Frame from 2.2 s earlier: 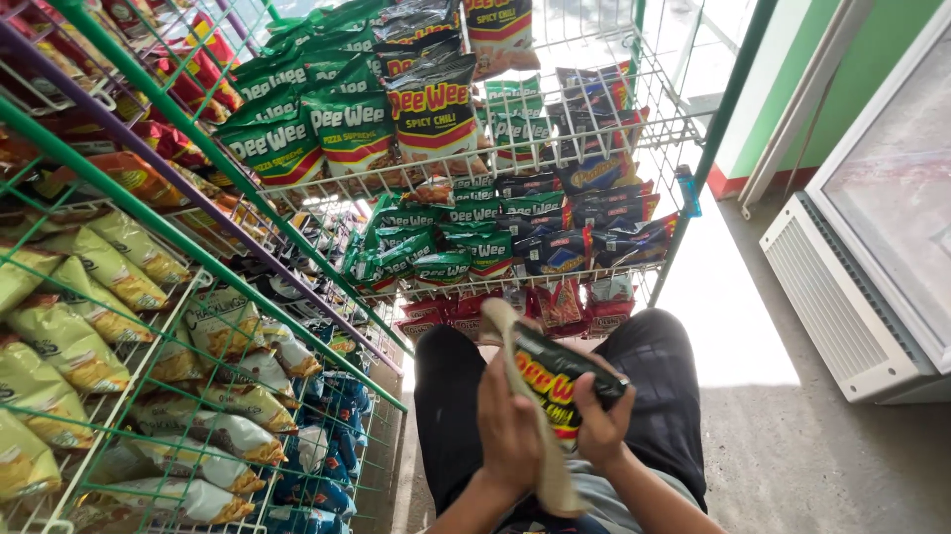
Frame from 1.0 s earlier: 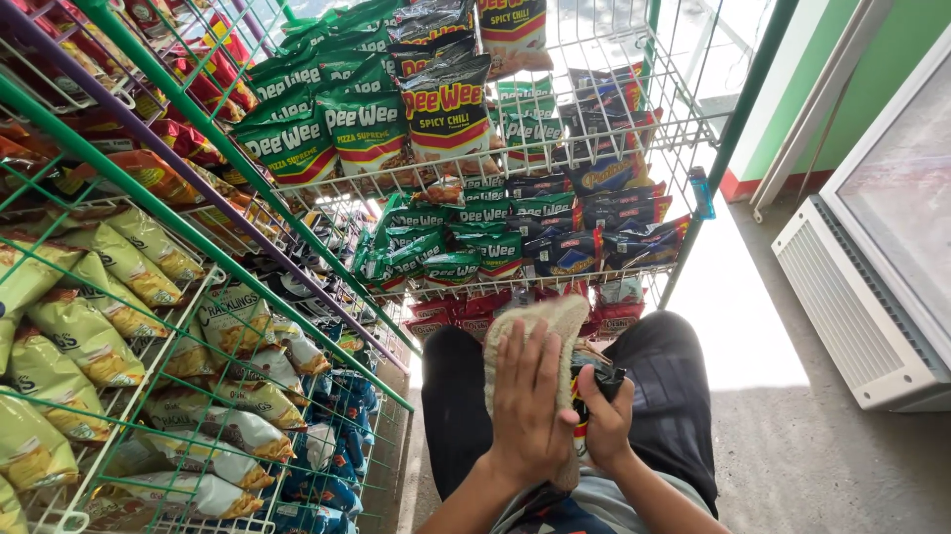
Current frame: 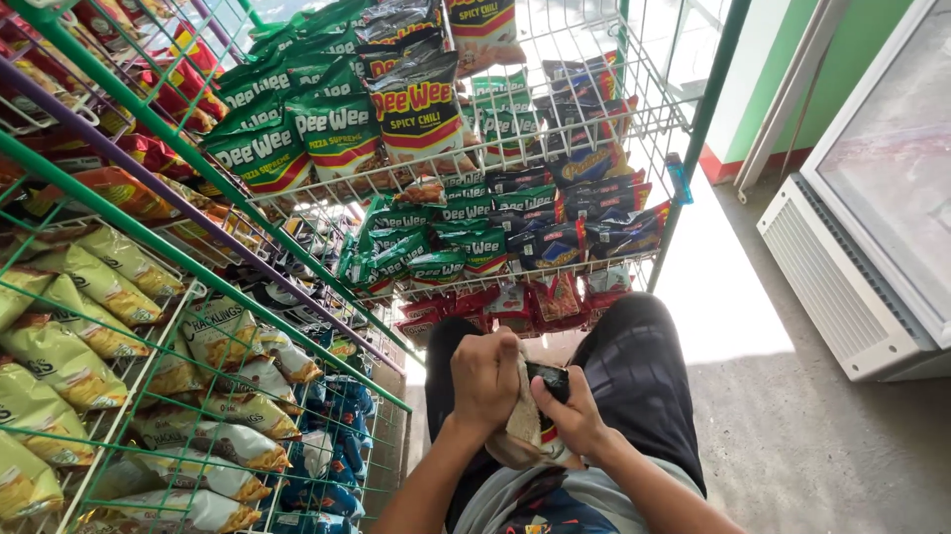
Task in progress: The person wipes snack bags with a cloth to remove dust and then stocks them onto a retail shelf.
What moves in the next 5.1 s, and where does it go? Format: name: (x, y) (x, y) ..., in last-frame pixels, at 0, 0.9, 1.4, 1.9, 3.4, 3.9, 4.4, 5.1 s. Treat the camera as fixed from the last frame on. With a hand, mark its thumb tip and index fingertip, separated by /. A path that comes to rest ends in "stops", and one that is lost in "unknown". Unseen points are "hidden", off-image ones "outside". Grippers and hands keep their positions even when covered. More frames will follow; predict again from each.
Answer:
beige cloth: (517, 418) (536, 392) (541, 418) (561, 373) (479, 395) (488, 408) (498, 414) (510, 432)
black PeeWee Spicy Chili snack bag: (547, 400) (554, 390) (556, 392) (592, 368) hidden hidden (579, 340) (547, 369)
left hand: (516, 337)/(511, 358) (571, 421)/(542, 357) (531, 335)/(522, 360) (607, 441)/(580, 377) (497, 399)/(463, 364) (534, 439)/(476, 392) (541, 441)/(490, 390) (532, 439)/(506, 373)
right hand: (537, 387)/(540, 385) (567, 344)/(546, 362) (558, 371)/(530, 379) (615, 332)/(566, 344) unknown

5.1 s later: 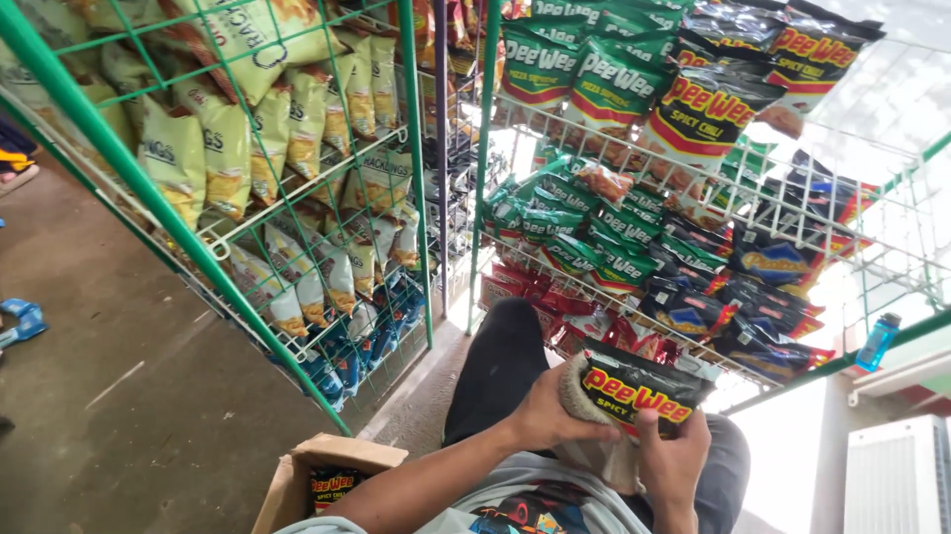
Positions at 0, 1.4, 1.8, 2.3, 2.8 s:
beige cloth: (591, 423) (676, 387) (668, 395) (748, 366) (654, 360)
black PeeWee Spicy Chili snack bag: (636, 403) (708, 379) (719, 379) (746, 381) (696, 371)
left hand: (615, 442)/(618, 377) (694, 376)/(665, 348) (661, 348)/(661, 342) (764, 337)/(718, 318) (656, 286)/(656, 309)
right hand: (647, 410)/(659, 396) (739, 379)/(716, 366) (756, 375)/(718, 361) (763, 395)/(723, 386) (729, 372)/(673, 347)

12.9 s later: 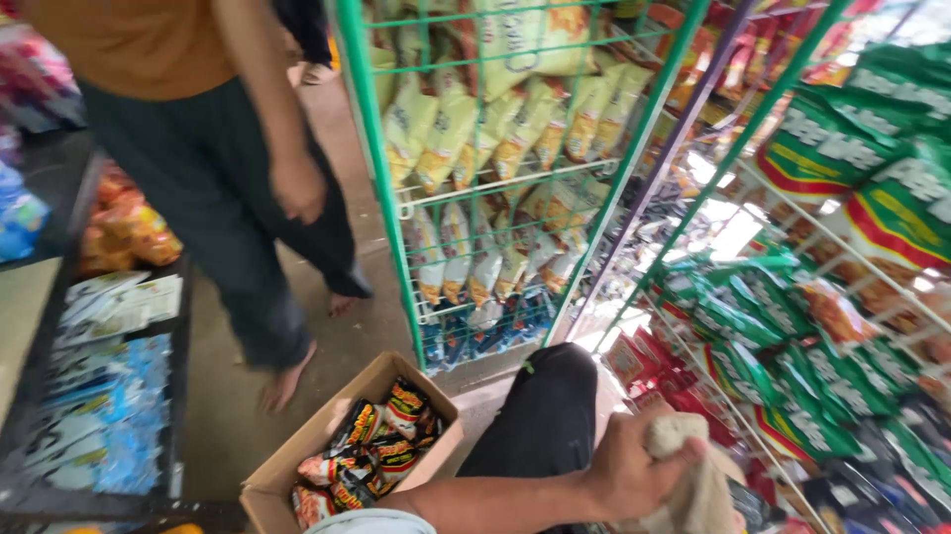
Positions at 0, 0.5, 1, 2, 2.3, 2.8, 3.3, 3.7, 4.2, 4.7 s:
beige cloth: (691, 478) (707, 507) (731, 509) outside (721, 519) (698, 506) outside (678, 491) (678, 496) outside
black PeeWee Spicy Chili snack bag: hidden outside (743, 514) (714, 493) (731, 509) (717, 522) (715, 491) (716, 515) (715, 530) (703, 501)
left hand: (706, 444)/(695, 429) (735, 484)/(726, 463) (770, 523)/(730, 438) (742, 533)/(709, 429) (732, 458)/(718, 438) (733, 450)/(716, 429) (744, 519)/(713, 434) (714, 432)/(701, 440) (711, 471)/(696, 458) (738, 522)/(714, 459)

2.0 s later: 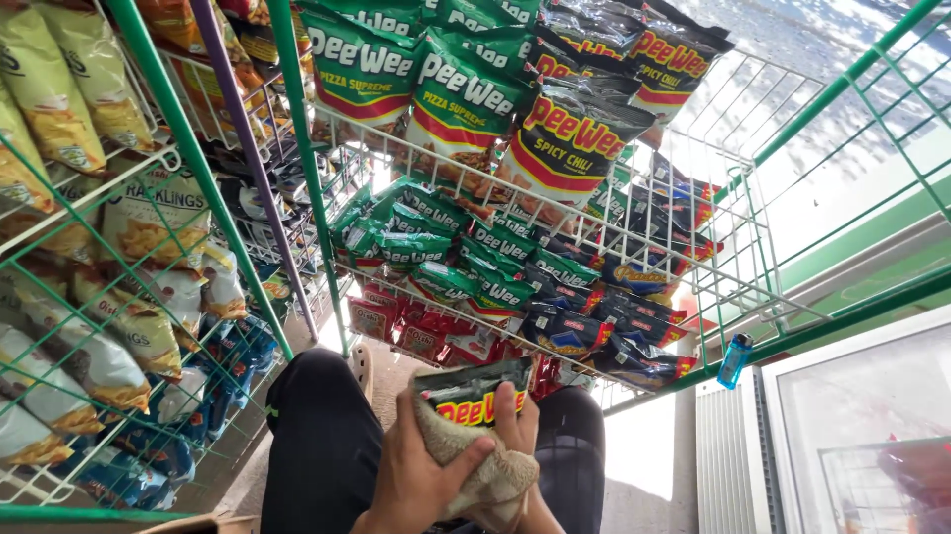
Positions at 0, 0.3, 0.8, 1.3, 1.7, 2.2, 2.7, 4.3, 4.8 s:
beige cloth: (478, 463) (472, 441) (456, 444) (472, 463) (439, 444) (447, 441) (468, 473) (391, 393) (353, 397)
black PeeWee Spicy Chili snack bag: (473, 406) (496, 399) (495, 415) (476, 400) (484, 421) (493, 428) (476, 412) hidden hidden
left hand: (490, 438)/(429, 374) (451, 389)/(437, 377) (449, 380)/(435, 368) (485, 426)/(436, 373) (431, 376)/(434, 382) (452, 404)/(445, 394) (484, 432)/(448, 392) (458, 440)/(418, 386) (330, 392)/(362, 387)
right hand: (510, 389)/(484, 392) (503, 400)/(468, 400) (489, 413)/(477, 416) (504, 399)/(489, 404) (479, 417)/(470, 415) (491, 414)/(480, 420) (497, 412)/(488, 415) unknown

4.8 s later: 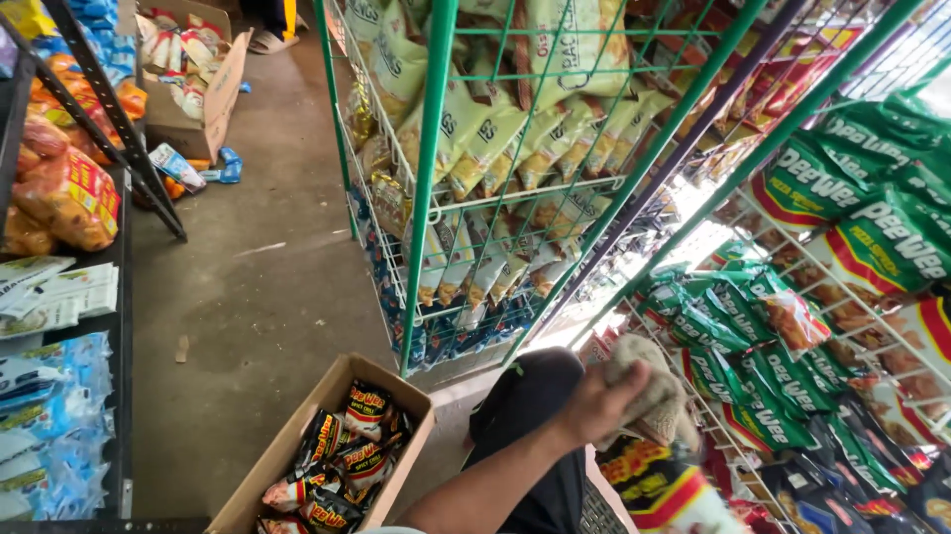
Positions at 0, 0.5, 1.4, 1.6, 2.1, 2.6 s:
beige cloth: (651, 392) (725, 487) (641, 458) (647, 481) (586, 409) (627, 477)
black PeeWee Spicy Chili snack bag: hidden hidden (732, 497) (733, 488) (630, 466) (692, 479)
left hand: (645, 375)/(656, 390) outside/(750, 511) (643, 439)/(682, 456) (644, 457)/(684, 470) (642, 472)/(650, 431) (659, 464)/(659, 426)

